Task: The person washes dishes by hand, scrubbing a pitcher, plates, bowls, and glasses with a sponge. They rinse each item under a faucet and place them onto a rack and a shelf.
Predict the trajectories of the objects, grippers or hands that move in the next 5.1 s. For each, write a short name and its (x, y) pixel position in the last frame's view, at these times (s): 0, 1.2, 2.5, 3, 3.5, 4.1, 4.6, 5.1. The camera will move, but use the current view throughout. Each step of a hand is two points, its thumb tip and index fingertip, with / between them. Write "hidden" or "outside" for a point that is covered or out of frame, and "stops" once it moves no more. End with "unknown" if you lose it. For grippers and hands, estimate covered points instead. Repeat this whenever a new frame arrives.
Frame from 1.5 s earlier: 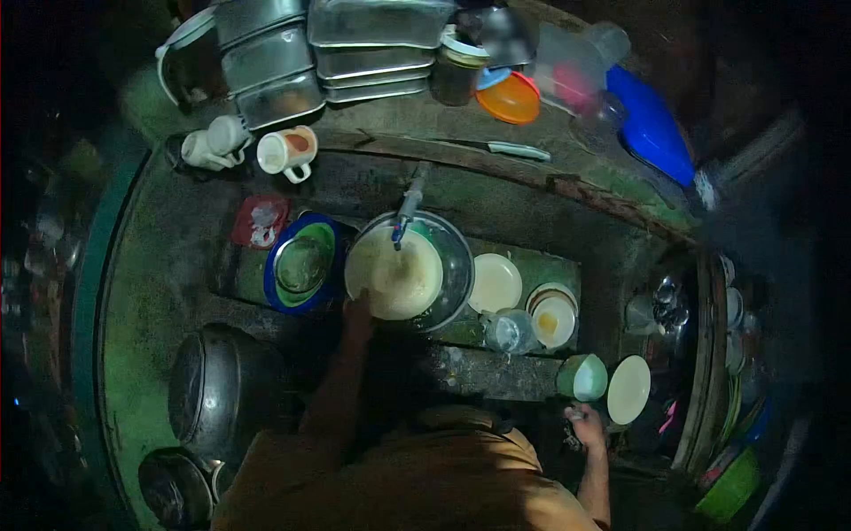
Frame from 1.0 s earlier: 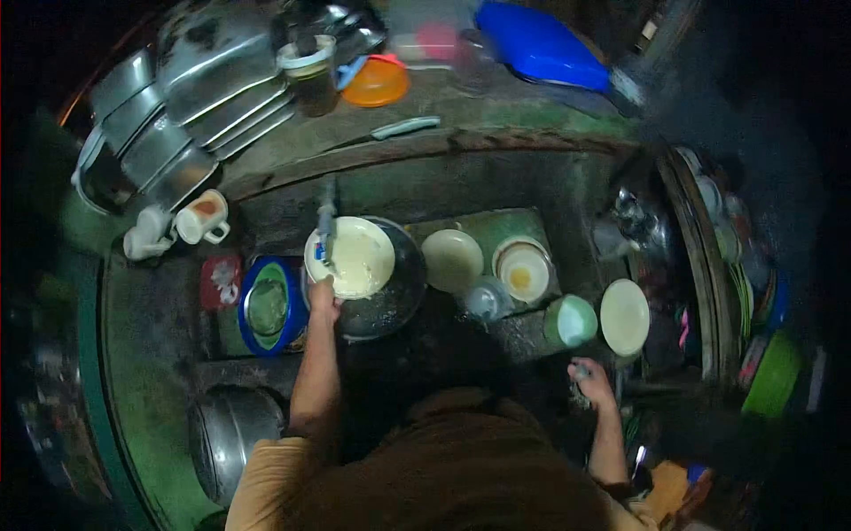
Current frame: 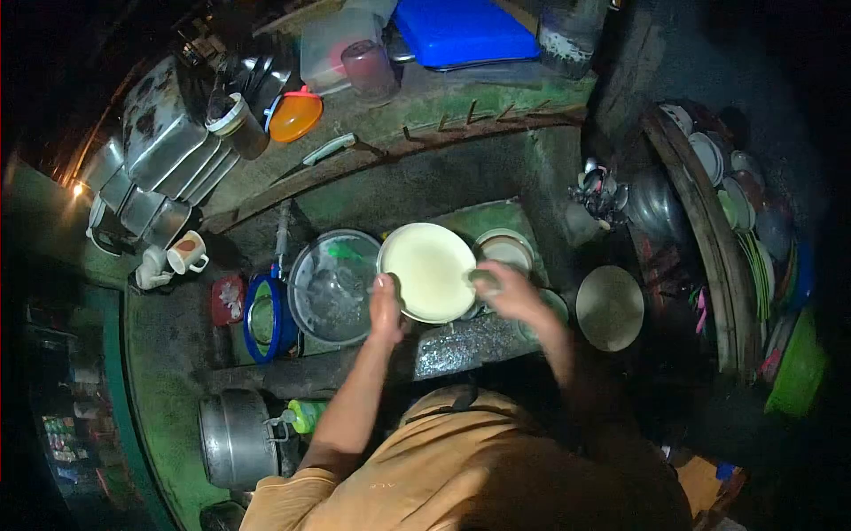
cream plate: (428, 272) (397, 263) (423, 262) (428, 288) (408, 261) (441, 287) (416, 257) (522, 292)
soapy green sponge: (481, 279) (410, 225) hidden (412, 234) (413, 230) (434, 212) (461, 280) (557, 342)
left hand: (384, 273)/(393, 273) (348, 271)/(364, 263) (359, 257)/(377, 246) (384, 266)/(405, 257) (366, 257)/(388, 244) (402, 276)/(408, 278) (364, 262)/(389, 249) (497, 352)/(514, 346)
right hand: (476, 286)/(477, 269) (408, 250)/(405, 217) (473, 225)/(444, 231) (404, 234)/(408, 217) (406, 244)/(413, 211) (427, 226)/(428, 207) (464, 281)/(473, 268) (568, 317)/(584, 295)

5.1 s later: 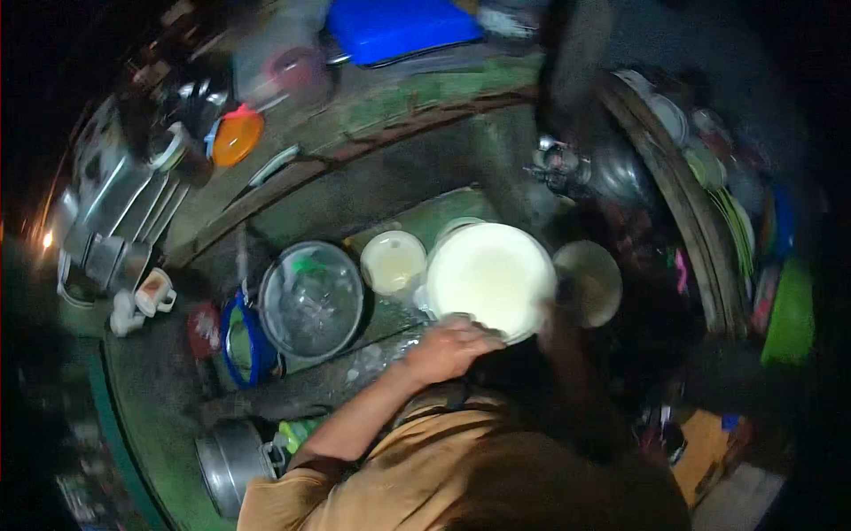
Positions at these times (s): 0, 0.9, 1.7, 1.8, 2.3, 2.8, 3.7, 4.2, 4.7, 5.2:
cream plate: (491, 281) (584, 278) stops
cream plate: (394, 262) (397, 246) (295, 298) (276, 307) (299, 277) (369, 256) (399, 260) (389, 278) (378, 249) (391, 268)
soapy green sponge: (534, 329) (641, 375) hidden hidden hidden (504, 306) (364, 246) (378, 235) hidden hidden
left hand: (472, 349)/(489, 341) (391, 266)/(391, 265) (296, 322)/(287, 317) (279, 331)/(271, 326) (291, 296)/(282, 281) (344, 268)/(338, 254) (338, 280)/(356, 269) (336, 288)/(353, 278) (379, 288)/(366, 265) (335, 277)/(353, 262)
right hand: (541, 302)/(556, 276) (635, 366)/(644, 367) (596, 331)/(607, 322) (592, 330)/(601, 321) (567, 318)/(561, 311) (505, 304)/(502, 287) (365, 268)/(357, 235) (380, 255)/(376, 221) (373, 266)/(379, 244) (454, 241)/(455, 241)

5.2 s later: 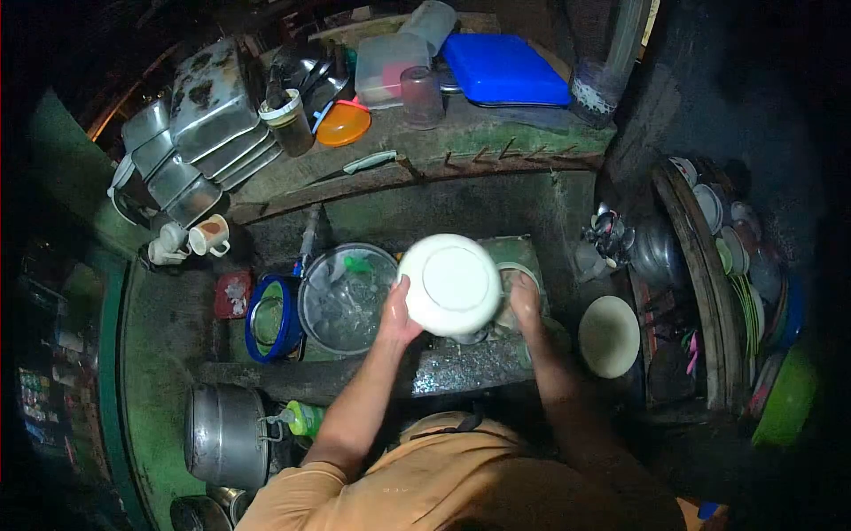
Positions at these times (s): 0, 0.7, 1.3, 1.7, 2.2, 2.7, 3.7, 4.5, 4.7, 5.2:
cream plate: (449, 284) (438, 282) (439, 300) (424, 289) (449, 281) (596, 349) (610, 331) stops
small white bowl: (509, 297) (509, 297) (509, 297) (509, 297) (509, 297) (509, 297) (526, 296) (327, 295) (328, 284) (387, 257)
soapy green sponge: hidden (446, 284) (434, 241) (438, 229) hidden hidden hidden hidden (566, 338) (546, 343)
left hand: (404, 274)/(421, 268) (405, 277)/(414, 279) (416, 298)/(413, 283) (385, 293)/(385, 276) (418, 314)/(420, 305) (494, 320)/(496, 315) (513, 291)/(515, 277) (326, 313)/(314, 302) (324, 301)/(319, 289) (377, 268)/(377, 241)
right hand: (510, 275)/(509, 276) (452, 289)/(450, 269) (438, 237)/(433, 231) (451, 229)/(449, 227) (476, 253)/(466, 250) (619, 366)/(627, 358) (644, 410)/(649, 400) (565, 357)/(574, 334) (557, 357)/(566, 334) (598, 350)/(596, 340)

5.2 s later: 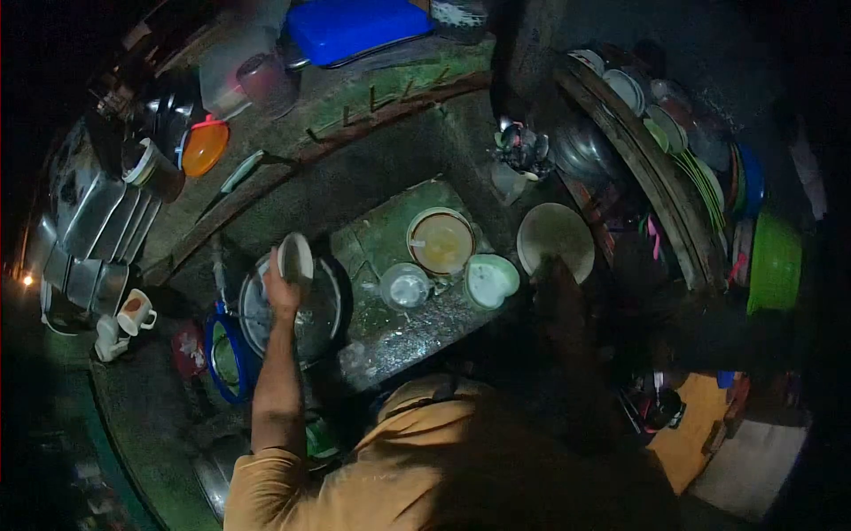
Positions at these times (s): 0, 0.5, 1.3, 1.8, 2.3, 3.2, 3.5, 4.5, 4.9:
small white bowl: (295, 259) (365, 242) (405, 269) (411, 278) (369, 272) (347, 262) (317, 258) (350, 265) (342, 258)
soapy green sponge: (488, 284) (477, 289) (367, 263) (355, 255) (372, 248) (340, 264) (341, 256) (344, 231) (372, 222)
left hand: (290, 274)/(279, 247) (342, 264)/(339, 229) (358, 276)/(374, 270) (355, 281)/(376, 276) (336, 279)/(349, 269) (312, 281)/(324, 267) (309, 282)/(286, 259) (337, 267)/(345, 259) (332, 282)/(328, 264)
right hand: (544, 277)/(540, 266) (482, 295)/(476, 280) (373, 271)/(376, 254) (349, 254)/(359, 239) (371, 258)/(370, 240) (332, 280)/(336, 262) (319, 267)/(318, 264) (341, 241)/(331, 236) (358, 216)/(356, 218)

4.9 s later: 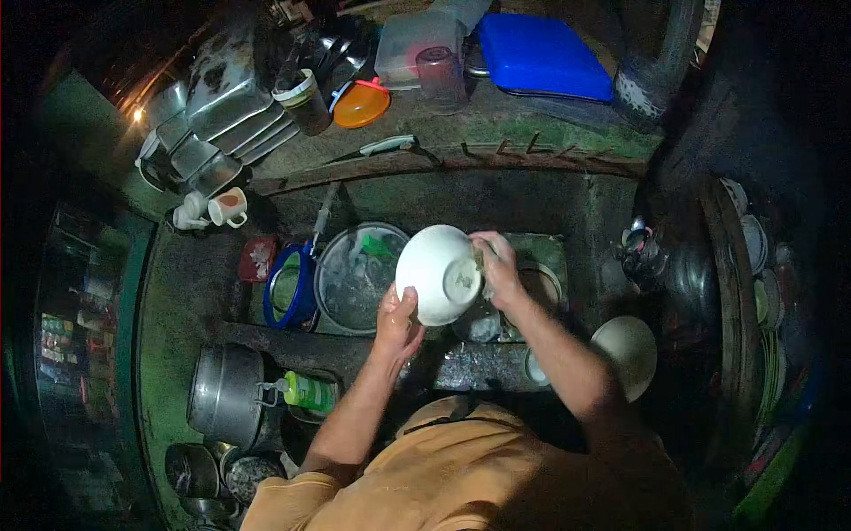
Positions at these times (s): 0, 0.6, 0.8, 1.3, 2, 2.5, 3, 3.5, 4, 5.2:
small white bowl: (439, 275) (367, 309) (380, 316) (431, 287) (465, 262) stops
brown-rimmed shallow bowl: (540, 288) (540, 288) (540, 288) (540, 288) (540, 288) (524, 296) (526, 302) (499, 275) (342, 288) (349, 250)
soapy green sponge: (480, 255) (393, 316) (419, 325) hidden hidden hidden hidden hidden hidden (504, 328)
left hand: (419, 290)/(423, 271) (353, 307)/(373, 293) (369, 354)/(376, 345) (400, 315)/(410, 308) (381, 339)/(382, 339) (405, 327)/(407, 324) (442, 305)/(442, 303) (477, 279)/(478, 268) (334, 298)/(330, 296) (331, 263)/(327, 257)
right hand: (472, 244)/(468, 243) (400, 299)/(407, 283) (413, 277)/(404, 283) (461, 307)/(463, 293) (478, 266)/(482, 271) (541, 267)/(546, 270) (530, 278)/(534, 278) (525, 255)/(526, 248) (521, 290)/(524, 283) (487, 315)/(502, 317)

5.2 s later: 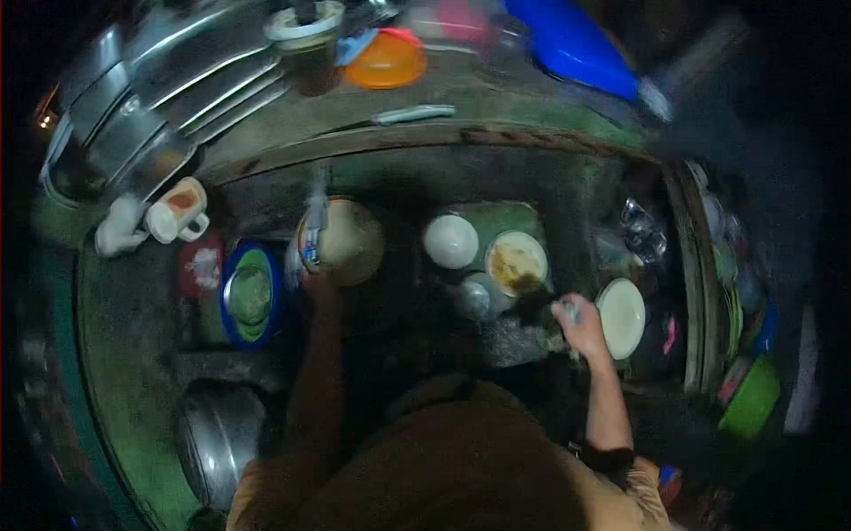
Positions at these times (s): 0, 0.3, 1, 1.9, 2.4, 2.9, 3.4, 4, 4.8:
brown-rimmed shallow bowl: (342, 242) (478, 246) (581, 276) (500, 272) (501, 278) (466, 342) (493, 301) (501, 302) (466, 236)
soapy green sponge: (569, 316) (563, 296) (546, 248) (494, 277) (484, 286) (472, 297) (486, 318) hidden hidden
left hand: (324, 262)/(312, 254) (434, 254)/(459, 238) (525, 271)/(527, 274) (448, 267)/(457, 261) (473, 310)/(463, 271) (454, 319)/(458, 315) (448, 319)/(453, 309) (444, 325)/(461, 316) (413, 362)/(411, 363)
right hand: (554, 307)/(560, 304) (587, 331)/(595, 313) (538, 263)/(545, 236) (485, 301)/(480, 272) (489, 307)/(494, 279) (459, 308)/(455, 290) (477, 338)/(470, 322) (526, 317)/(514, 294) (480, 237)/(480, 239)

